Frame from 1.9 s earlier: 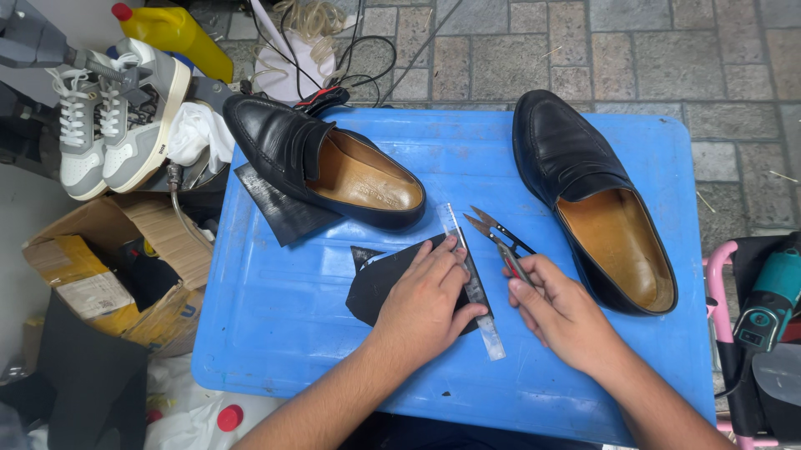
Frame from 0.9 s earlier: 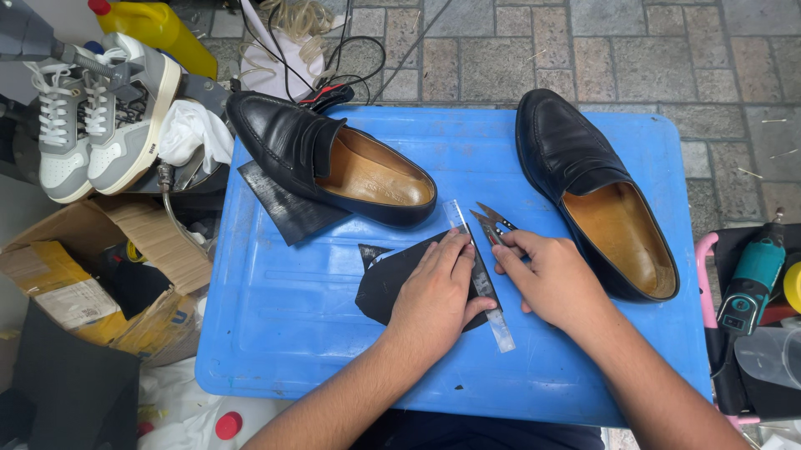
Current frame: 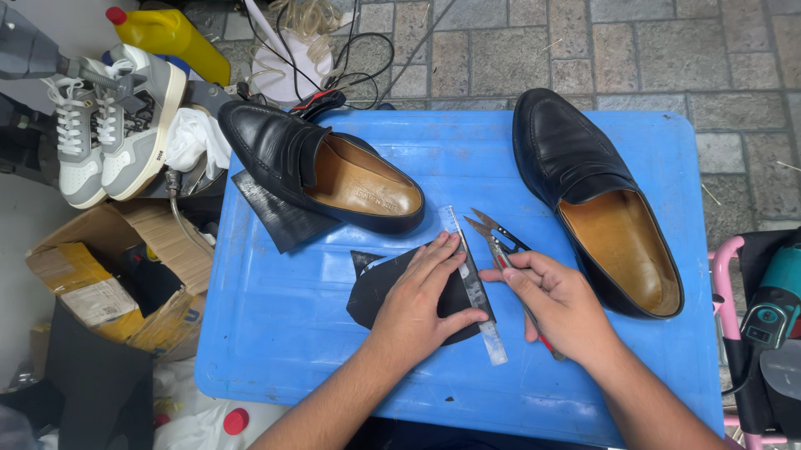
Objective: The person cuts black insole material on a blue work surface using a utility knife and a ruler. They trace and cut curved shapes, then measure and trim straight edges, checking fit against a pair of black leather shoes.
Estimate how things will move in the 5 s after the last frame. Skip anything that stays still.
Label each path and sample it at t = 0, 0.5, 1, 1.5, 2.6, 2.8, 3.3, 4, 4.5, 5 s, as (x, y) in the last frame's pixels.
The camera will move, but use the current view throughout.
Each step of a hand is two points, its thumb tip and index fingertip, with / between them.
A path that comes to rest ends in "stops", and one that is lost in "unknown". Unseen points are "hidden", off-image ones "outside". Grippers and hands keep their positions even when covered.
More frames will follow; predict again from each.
utility knife: (523, 295) (525, 294) (523, 293) (511, 280) (478, 259) (473, 253) (471, 250) (471, 252) (474, 258) (479, 272)
right hand: (512, 272)/(499, 266) (513, 273)/(501, 266) (511, 273)/(500, 264) (498, 276)/(492, 264) (476, 260)/(480, 257) (474, 260)/(481, 267) (472, 263)/(485, 270) (473, 267)/(486, 269) (476, 280)/(491, 278) (480, 293)/(495, 285)

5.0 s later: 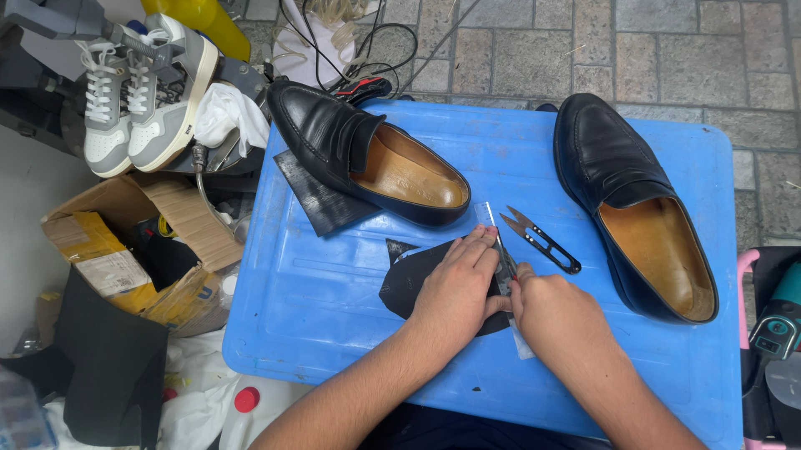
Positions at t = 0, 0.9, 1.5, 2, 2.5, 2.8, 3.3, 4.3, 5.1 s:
metal ruler: (503, 280) (504, 281) (502, 280) (502, 278) (504, 280) (504, 280) (504, 279) (492, 285) (392, 272)
utility knife: (511, 266) (527, 297) (535, 308) (538, 313) (542, 326) (545, 333) (547, 343) (618, 363) (594, 355)
black half-sole piece: (414, 284) (413, 282) (413, 280) (413, 277) (413, 278) (414, 278) (413, 278) (463, 288) (448, 307)
left hand: (512, 306)/(493, 251) (513, 308)/(492, 245) (513, 307)/(491, 249) (513, 306)/(491, 253) (514, 307)/(492, 256) (516, 308)/(492, 258) (516, 309)/(494, 257) (498, 311)/(458, 267) (355, 280)/(368, 260)
right hand: (511, 287)/(524, 280) (519, 313)/(531, 310) (522, 325)/(529, 312) (524, 331)/(531, 316) (531, 345)/(537, 331) (530, 354)/(539, 337) (533, 365)/(543, 342) (580, 352)/(590, 329) (573, 323)/(579, 298)

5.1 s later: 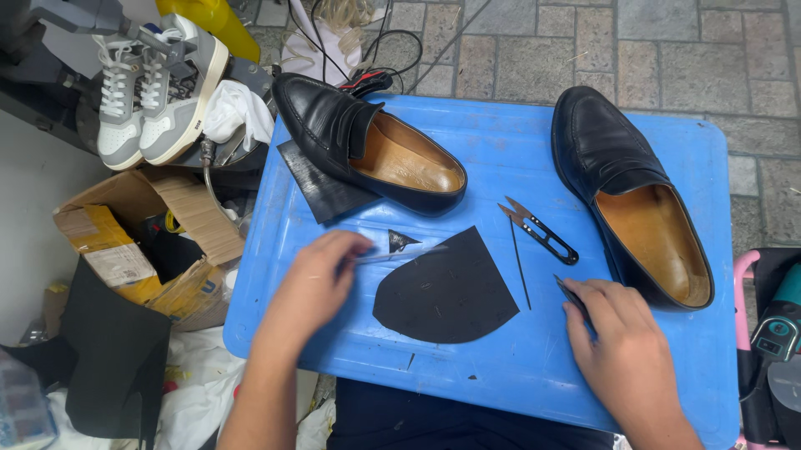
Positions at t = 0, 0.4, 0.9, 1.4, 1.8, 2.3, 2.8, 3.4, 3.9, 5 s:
metal ruler: (390, 256) (326, 250) stops
utility knife: (576, 304) (586, 332) stops
black half-sole piece: (446, 290) (449, 291) (388, 263) (487, 209) (505, 228) (522, 216) (533, 220) (535, 226) (541, 230) (544, 232)
black leather loafer: (628, 196) (621, 188) (608, 204) (503, 302) (513, 312) (521, 309) (530, 310) (532, 309) (535, 313) (535, 318)
left hand: (354, 263)/(368, 243) (435, 328)/(383, 283) (364, 251)/(353, 218) (482, 227)/(455, 141) (496, 272)/(472, 190) (491, 278)/(456, 237) (501, 272)/(490, 261) (511, 277)/(478, 230) (520, 294)/(498, 223) (506, 304)/(512, 211)
right hand: (568, 305)/(573, 280) (593, 249)/(619, 224) (669, 247)/(650, 227) (528, 329)/(515, 300) (545, 341)/(594, 258) (564, 261)/(568, 243) (571, 271)/(576, 253) (566, 277)/(582, 250) (548, 290)/(584, 236) (547, 298)/(605, 208)

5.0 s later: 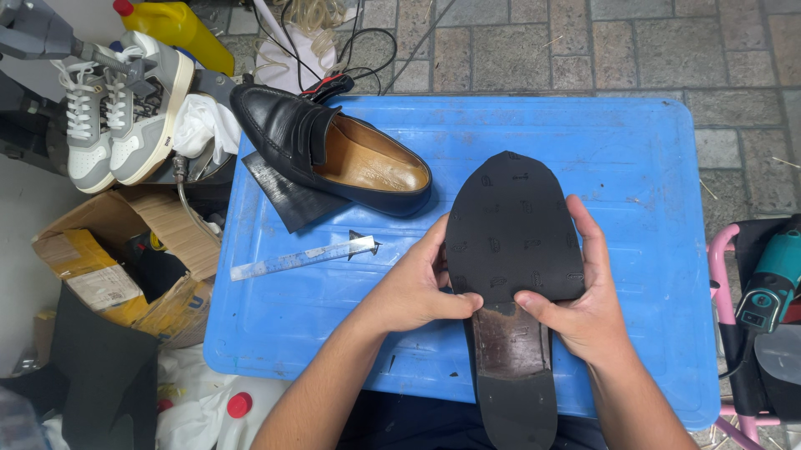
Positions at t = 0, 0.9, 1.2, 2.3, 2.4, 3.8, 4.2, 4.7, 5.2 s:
black half-sole piece: (513, 229) (507, 231) (508, 236) (507, 234) (507, 234) (407, 268) (379, 276) (441, 244) (502, 201)
black leather loafer: (511, 315) (508, 318) (506, 320) (503, 321) (502, 321) (637, 120) (647, 183) (595, 191) (595, 191)
left hand: (477, 305)/(480, 209) (498, 304)/(495, 249) (486, 308)/(493, 252) (466, 260)/(470, 221) (471, 271)/(471, 219) (431, 324)/(381, 244) (326, 291)/(390, 263) (399, 270)/(424, 240) (288, 195)/(257, 180)
right hand: (519, 295)/(571, 201) (528, 293)/(553, 207) (529, 298)/(565, 200) (524, 295)/(549, 212) (525, 297)/(549, 215) (639, 168)/(635, 118) (577, 188)/(550, 143) (508, 247)/(498, 206) (529, 160)/(521, 134)

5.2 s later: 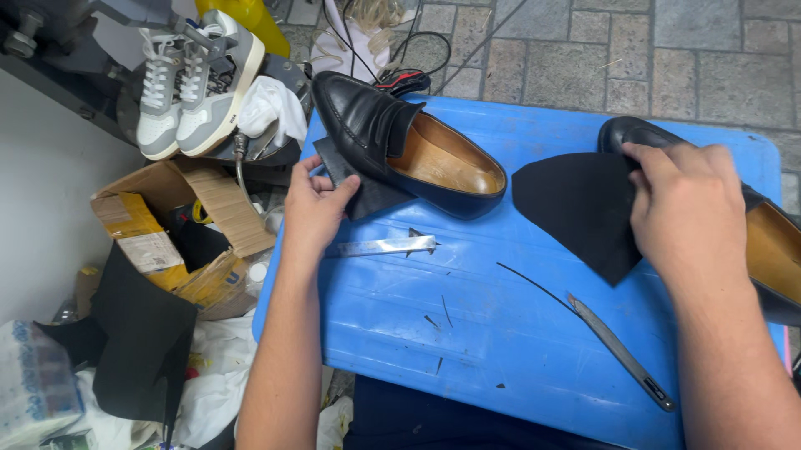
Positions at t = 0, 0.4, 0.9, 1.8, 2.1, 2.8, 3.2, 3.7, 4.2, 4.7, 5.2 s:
metal ruler: (367, 247) (367, 247) (367, 247) (367, 247) (399, 245) (415, 279) (445, 288) (442, 284) (454, 279) stops
utility knife: (621, 354) (621, 354) (621, 354) (604, 322) (623, 320) (507, 273) (499, 271) (490, 280) (497, 284) stops
black half-sole piece: (364, 188) (360, 183) (284, 241) (424, 283) (432, 291) (439, 274) (394, 280) (397, 286) (400, 283) stops
black leather loafer: (407, 145) (402, 140) (398, 126) (388, 122) stops
left hand: (352, 178)/(321, 159) (340, 170)/(336, 162) (313, 301)/(307, 272) (438, 307)/(403, 225) (391, 257)/(393, 234) (431, 284)/(401, 234) (445, 302)/(434, 256) (449, 283)/(416, 234) (460, 281)/(438, 231) (464, 282)/(443, 230) (465, 281)/(447, 230)
right hand: (624, 171)/(621, 143) (481, 206)/(498, 182) (487, 172)/(501, 154) (595, 343)/(604, 310) (595, 322)/(592, 298) (479, 288)/(490, 271) (472, 294)/(477, 280) (459, 307)/(473, 284) (467, 303)/(474, 278) stops

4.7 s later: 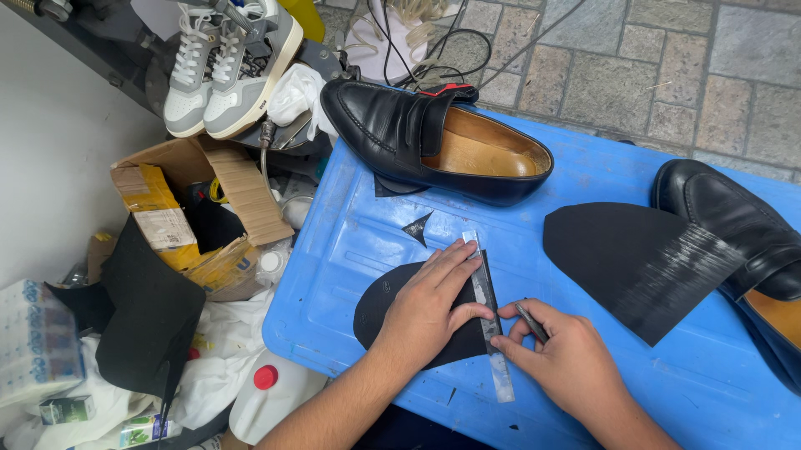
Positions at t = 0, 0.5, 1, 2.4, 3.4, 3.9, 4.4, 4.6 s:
utility knife: (533, 325) (534, 326) (536, 329) (535, 355) (546, 371) (553, 360) (561, 355) (564, 355)
left hand: (494, 318)/(475, 260) (495, 318)/(480, 260) (495, 316)/(478, 261) (496, 316)/(481, 259) (497, 314)/(481, 279) (493, 313)/(478, 290) (502, 353)/(476, 288) (503, 353)/(478, 286)
right hand: (492, 342)/(500, 315) (493, 345)/(502, 313) (497, 354)/(504, 316) (499, 369)/(515, 358) (509, 379)/(515, 356) (516, 365)/(527, 346) (541, 358)/(550, 335) (546, 358)/(552, 340)

